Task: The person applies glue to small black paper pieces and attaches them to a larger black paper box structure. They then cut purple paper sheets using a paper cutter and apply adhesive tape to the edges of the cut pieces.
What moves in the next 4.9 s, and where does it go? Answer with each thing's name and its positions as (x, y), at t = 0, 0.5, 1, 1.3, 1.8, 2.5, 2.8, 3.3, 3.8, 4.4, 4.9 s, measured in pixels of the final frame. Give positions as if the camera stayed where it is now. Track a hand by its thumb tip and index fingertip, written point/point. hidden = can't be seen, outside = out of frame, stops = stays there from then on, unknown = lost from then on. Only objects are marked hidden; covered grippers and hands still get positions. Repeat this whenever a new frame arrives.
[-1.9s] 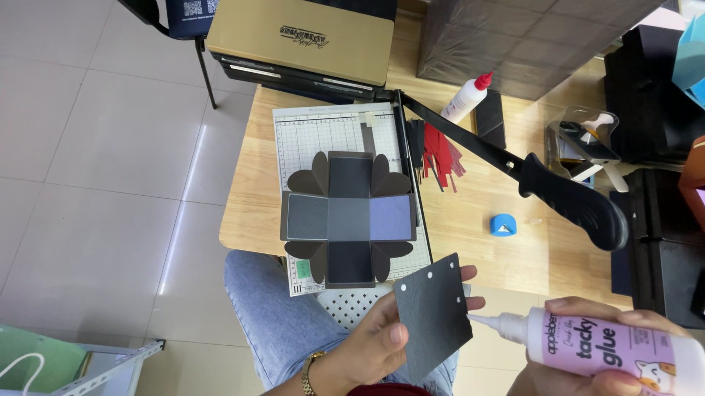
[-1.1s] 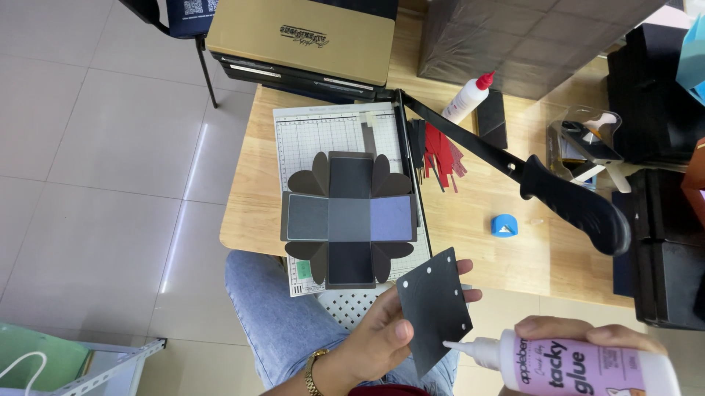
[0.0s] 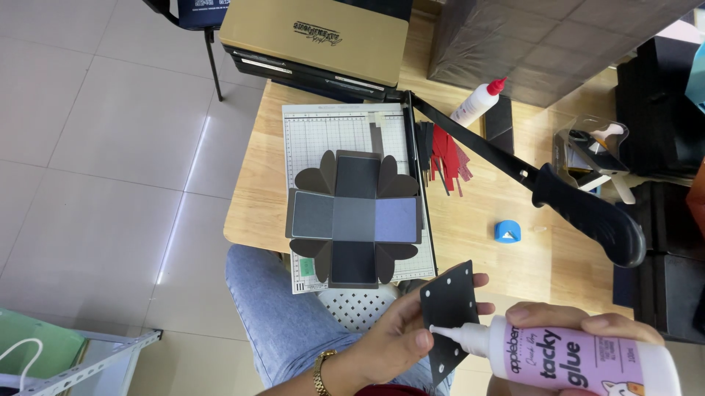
tacky glue bottle with purple label: (573, 356) (581, 340) (600, 333) (597, 298) (529, 276) (538, 262) (535, 258) (542, 260) stops
small black paper square: (449, 319) (444, 320) (439, 321) (416, 295) (352, 265) (370, 267) (372, 267) (395, 278) (385, 299) (417, 269) (358, 237)
black paper box structure with petal flaps: (354, 219) (354, 219) (354, 219) (354, 219) (354, 219) (354, 219) (354, 219) (354, 219) (354, 219) (344, 225) (315, 237)
left hand: (428, 336)/(467, 274) (416, 335)/(470, 284) (400, 326)/(463, 280) (368, 277)/(451, 266) (328, 261)/(359, 239) (351, 273)/(370, 236) (353, 278)/(378, 241) (403, 314)/(395, 242) (391, 333)/(384, 250) (370, 248)/(370, 216) (343, 261)/(331, 221)
right hand: (591, 389)/(591, 328) (611, 371)/(601, 308) (643, 355)/(624, 304) (647, 310)/(590, 271) (542, 277)/(525, 265) (540, 258)/(529, 255) (534, 272)/(522, 256) (440, 301)/(451, 268) (389, 332)/(387, 289) (420, 305)/(421, 254) (368, 262)/(357, 228)

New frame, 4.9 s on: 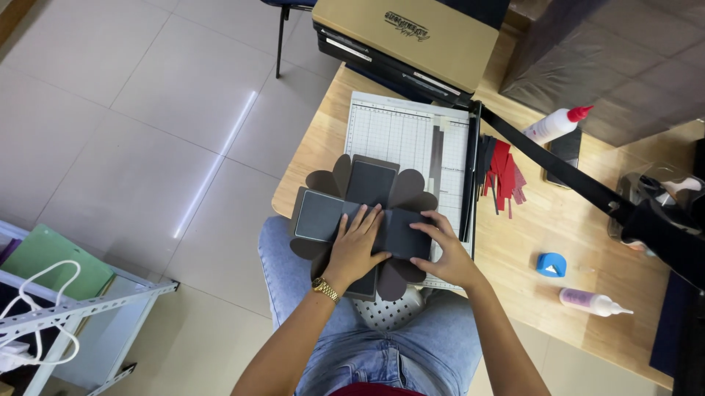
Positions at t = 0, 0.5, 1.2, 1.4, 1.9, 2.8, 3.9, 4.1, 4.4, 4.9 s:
left hand: (387, 254)/(383, 213) (375, 236)/(383, 214) (384, 244)/(390, 219) stops
right hand: (412, 262)/(410, 225) (408, 261)/(405, 225) (409, 261)/(405, 226) (408, 261)/(406, 226) (406, 260)/(407, 226) (415, 240)/(416, 232) (415, 239)/(416, 233) (415, 240)/(417, 234) (416, 225)/(417, 225) (407, 242)/(408, 241)

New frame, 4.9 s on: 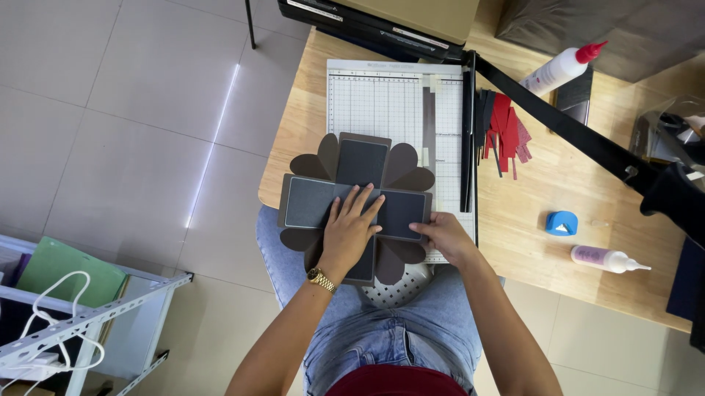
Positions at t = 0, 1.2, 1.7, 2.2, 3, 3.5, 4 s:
small black paper square: (401, 215) (401, 216) (399, 218) (402, 219) (420, 106) outside outside
black paper box structure with petal flaps: (357, 208) (357, 208) (357, 208) (359, 212) (342, 95) outside outside
left hand: (380, 226)/(384, 196) (380, 229)/(382, 196) (380, 229)/(382, 197) (293, 202)/(275, 192) (208, 73)/(214, 57) outside outside
right hand: (405, 223)/(407, 220) (386, 232)/(384, 200) (385, 236)/(384, 200) (450, 227)/(446, 210) (472, 238)/(460, 224) unknown

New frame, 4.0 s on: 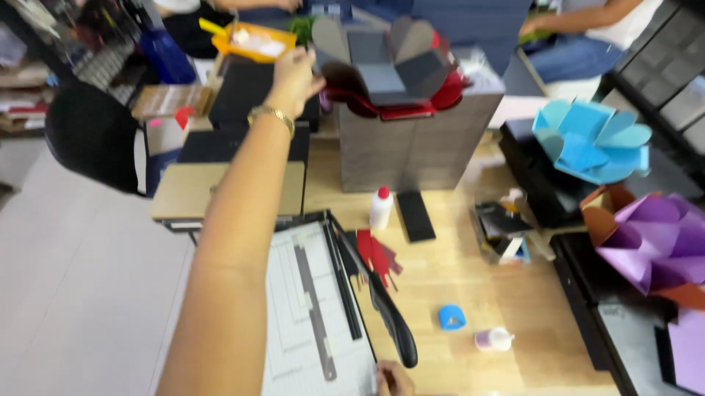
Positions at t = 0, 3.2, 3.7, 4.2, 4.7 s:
purple paper sheet: hidden outside outside (517, 360) (443, 390)
stack of purple paper sheets: hidden outside outside (520, 368) (449, 394)
right hand: (380, 371)/(375, 369) outside outside (539, 385)/(539, 368) outside/(454, 386)

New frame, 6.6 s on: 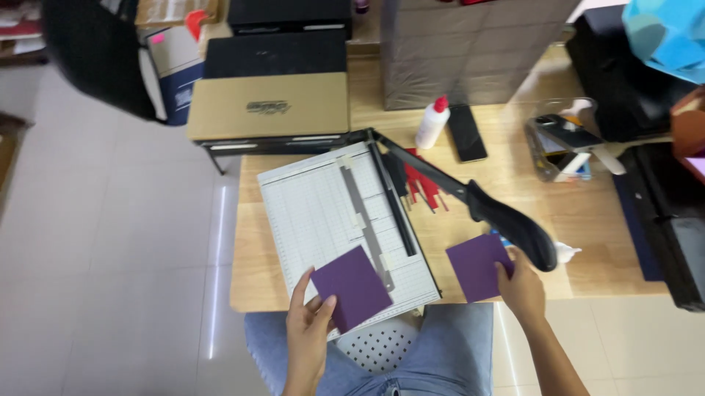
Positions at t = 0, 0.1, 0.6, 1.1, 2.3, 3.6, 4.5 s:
purple paper sheet: (351, 288) (348, 282) (343, 295) (327, 303) (368, 181) (369, 174) (371, 174)
paper cutter blade arm with black handle: (469, 197) (469, 197) (469, 197) (462, 143) (453, 137) (450, 139) (451, 147)
left hand: (332, 298)/(310, 270) (332, 295)/(299, 262) (320, 310)/(266, 266) (305, 316)/(259, 276) (368, 187)/(364, 167) (366, 185)/(354, 161) (365, 185)/(352, 162)
right hand: (499, 264)/(509, 252) (500, 263)/(513, 244) (516, 267)/(543, 220) (494, 104)/(501, 133) (488, 113)/(492, 134) (491, 130)/(492, 148) (492, 143)/(495, 160)

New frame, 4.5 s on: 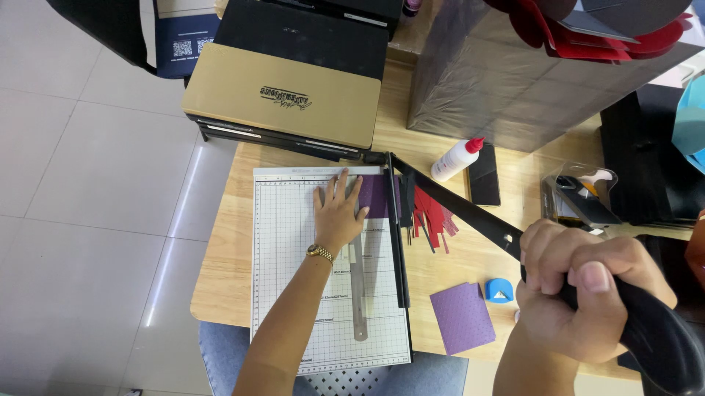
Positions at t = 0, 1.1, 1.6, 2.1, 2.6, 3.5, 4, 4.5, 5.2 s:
purple paper sheet: (377, 197) (378, 196) (380, 201) (380, 200) (382, 219) (386, 205) (379, 201) (375, 198) (372, 196)
left hand: (368, 207)/(360, 178) (369, 206)/(365, 180) (372, 213)/(371, 186) (374, 213)/(375, 189) (363, 215)/(373, 202) (367, 223)/(384, 198) (369, 216)/(381, 192) (382, 217)/(376, 189) (380, 216)/(376, 189)
right hand: (590, 271)/(578, 285) (594, 274)/(578, 283) (594, 270)/(581, 284) (589, 268)/(578, 285) (590, 269)/(581, 284) (588, 279)/(575, 291) (585, 284)/(575, 297) (586, 287)/(574, 299) (583, 286)/(568, 298)

